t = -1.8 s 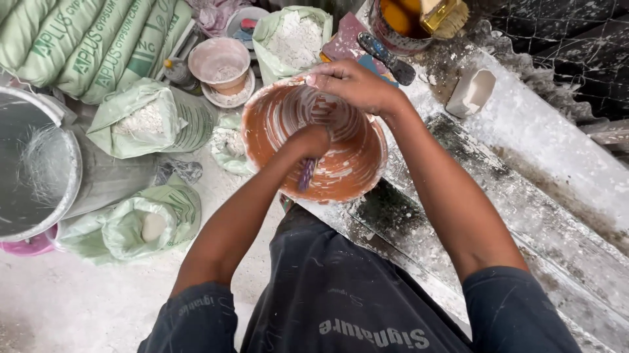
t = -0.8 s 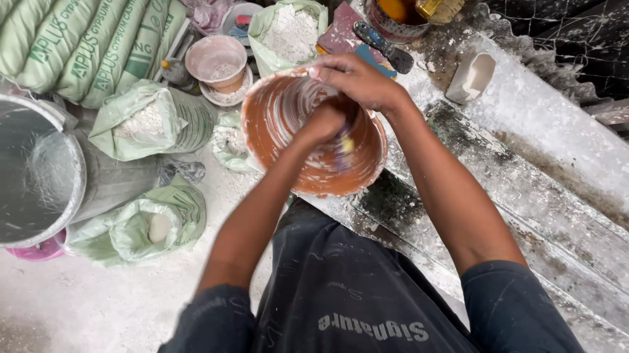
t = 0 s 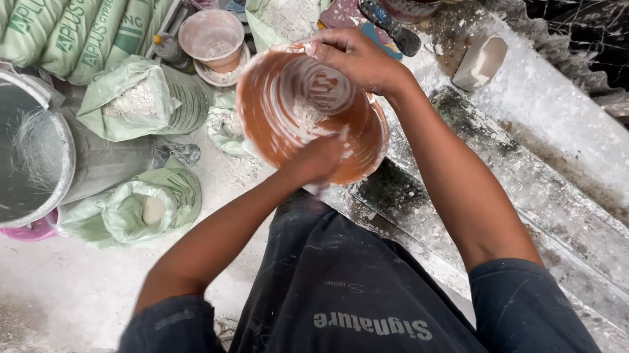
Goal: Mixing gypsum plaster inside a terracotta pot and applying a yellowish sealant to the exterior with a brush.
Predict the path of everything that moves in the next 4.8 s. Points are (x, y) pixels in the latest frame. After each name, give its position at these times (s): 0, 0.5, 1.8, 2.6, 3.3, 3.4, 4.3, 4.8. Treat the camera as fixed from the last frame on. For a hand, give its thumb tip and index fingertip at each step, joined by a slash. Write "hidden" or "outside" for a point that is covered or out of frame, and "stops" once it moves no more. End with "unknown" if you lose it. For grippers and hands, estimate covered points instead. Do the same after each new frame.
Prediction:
terracotta-colored pot: (313, 113) (305, 113) (301, 109) (298, 120) (361, 146) (353, 132) (321, 118) (313, 102)
purple-handled scraper: (328, 172) (313, 177) (290, 137) (202, 104) (321, 181) (323, 176) (373, 169) (373, 141)
left hand: (335, 148)/(332, 151) (328, 156)/(320, 161) (269, 147)/(267, 145) (263, 88)/(265, 82) (351, 146)/(346, 146) (347, 132)/(339, 138) (370, 132)/(367, 122) (368, 112)/(365, 120)
right hand: (311, 53)/(305, 54) (305, 51)/(301, 48) (313, 42)/(309, 39) (299, 49)/(297, 48) (352, 91)/(358, 77) (358, 78)/(363, 71) (342, 79)/(334, 54) (344, 58)/(334, 42)

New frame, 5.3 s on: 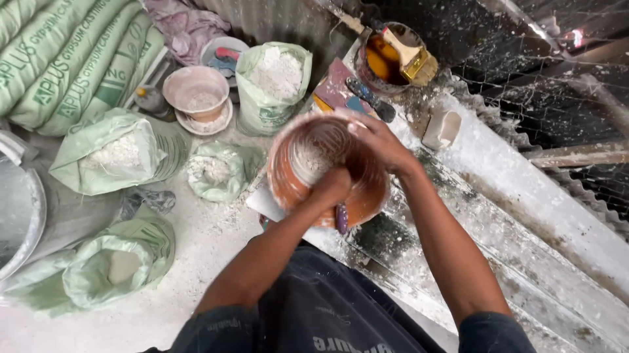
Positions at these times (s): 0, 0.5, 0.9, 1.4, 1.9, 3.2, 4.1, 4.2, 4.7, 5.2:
terracotta-colored pot: (328, 169) (322, 167) (323, 166) (319, 171) (317, 175) (305, 183) (302, 190) (298, 179) (298, 185) (298, 186)
purple-handled scraper: (341, 213) (369, 167) (346, 210) (340, 163) (308, 182) hidden hidden hidden hidden hidden
left hand: (351, 167)/(351, 175) (348, 146)/(349, 153) (348, 173)/(342, 176) (344, 146)/(348, 147) (345, 155)/(345, 150) (317, 195)/(314, 196) (326, 163)/(325, 145) (308, 172)/(307, 162) (302, 169)/(301, 169) (292, 158)/(292, 153)
right hand: (349, 133)/(338, 118) (346, 123)/(335, 116) (345, 124)/(332, 115) (331, 130)/(321, 119) (314, 134)/(302, 125) (290, 145)/(280, 132) (283, 144)/(280, 132) (283, 141)/(281, 128) (283, 139)/(281, 127) (284, 134)/(283, 120)

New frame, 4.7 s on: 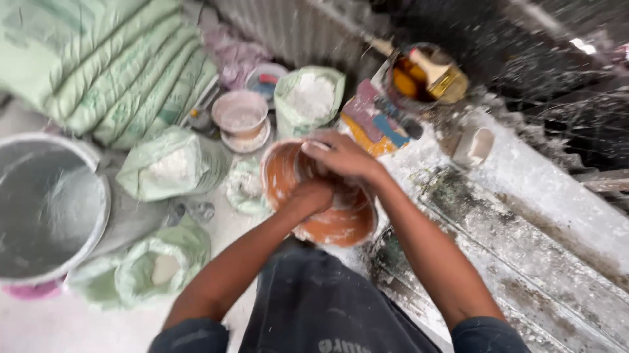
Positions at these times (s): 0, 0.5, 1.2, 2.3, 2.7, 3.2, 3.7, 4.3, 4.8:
terracotta-colored pot: (318, 191) (318, 192) (324, 204) (322, 202) (324, 200) (326, 198) (325, 197) (323, 197) (321, 201)
left hand: (327, 181)/(326, 181) (316, 169)/(317, 165) (315, 196)/(313, 191) (296, 192)/(293, 192) (295, 193)/(293, 196) (293, 186)/(290, 189) (300, 192)/(297, 194) (306, 187)/(301, 187) (317, 188)/(316, 172)
right hand: (305, 148)/(305, 138) (305, 142)/(306, 131) (305, 166)/(303, 151) (318, 157)/(317, 146) (322, 154)/(320, 144) (326, 152)/(324, 142) (326, 151)/(324, 141) (323, 154)/(321, 142) (327, 165)/(326, 150)

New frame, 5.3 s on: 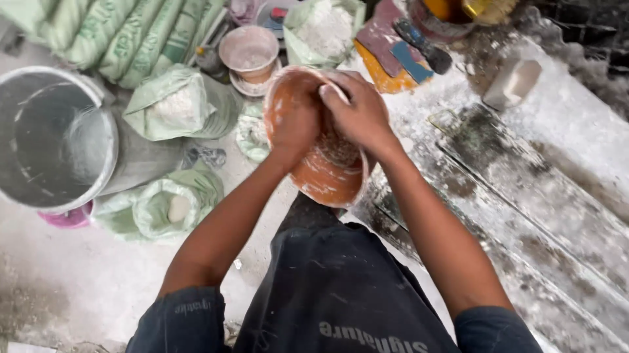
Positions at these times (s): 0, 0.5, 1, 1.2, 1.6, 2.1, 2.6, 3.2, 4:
terracotta-colored pot: (318, 136) (320, 140) (319, 141) (322, 142) (323, 140) (324, 138) (330, 134) (332, 129) (335, 136)
purple-handled scraper: hidden hidden hidden (325, 192) (331, 202) (340, 214) (327, 210) (314, 151) (318, 172)
left hand: (315, 121)/(313, 126) (317, 131)/(313, 129) (351, 166)/(352, 160) (353, 148)/(347, 149) (348, 168)/(343, 174) (339, 169)/(344, 157) (337, 173)/(332, 173) (310, 167)/(306, 167) (314, 172)/(306, 168)
right hand: (324, 84)/(323, 67) (323, 93)/(325, 78) (324, 97)/(322, 81) (330, 98)/(327, 81) (333, 98)/(327, 85) (327, 90)/(324, 77) (352, 85)/(346, 71) (364, 83)/(361, 71) (360, 84)/(357, 71)

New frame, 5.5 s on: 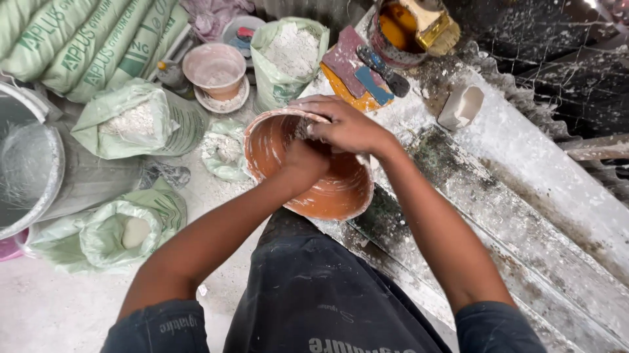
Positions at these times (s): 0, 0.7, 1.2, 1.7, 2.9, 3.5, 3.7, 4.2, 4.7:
terracotta-colored pot: (309, 164) (300, 158) (300, 150) (301, 149) (360, 130) (384, 135) (381, 138) (385, 140) (386, 143)
purple-handled scraper: hidden hidden (282, 156) hidden (279, 99) (275, 130) (298, 148) (289, 116) (218, 147)
left hand: (328, 150)/(328, 146) (307, 136)/(304, 133) (329, 157)/(325, 153) (307, 148)/(304, 152) (277, 105)/(283, 103) (290, 153)/(277, 132) (298, 167)/(298, 154) (290, 118)/(294, 114) (222, 168)/(207, 165)
right hand: (314, 131)/(297, 108) (299, 120)/(280, 89) (303, 114)/(288, 90) (308, 115)/(300, 87) (408, 126)/(415, 94) (427, 158)/(436, 130) (427, 159)/(438, 131) stops

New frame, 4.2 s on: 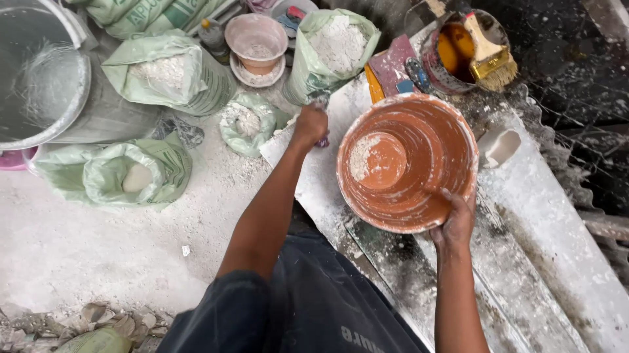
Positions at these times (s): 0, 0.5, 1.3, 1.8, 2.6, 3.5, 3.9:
terracotta-colored pot: (408, 163) (407, 166) (417, 165) (267, 152) (230, 81) (387, 132) (456, 209)
purple-handled scraper: (319, 113) (242, 125) (311, 112) (359, 102) (359, 102) (384, 103) (393, 103)
left hand: (318, 113)/(322, 110) (239, 145)/(225, 138) (370, 117)/(381, 92) (200, 139)/(224, 139) (234, 100)/(222, 36) (350, 98)/(352, 88) (363, 122)/(361, 108)
right hand: (446, 196)/(461, 171) (446, 196)/(463, 173) (457, 211)/(473, 192) (355, 134)/(346, 140) (301, 109)/(293, 100) (434, 189)/(431, 172) (472, 263)/(481, 248)

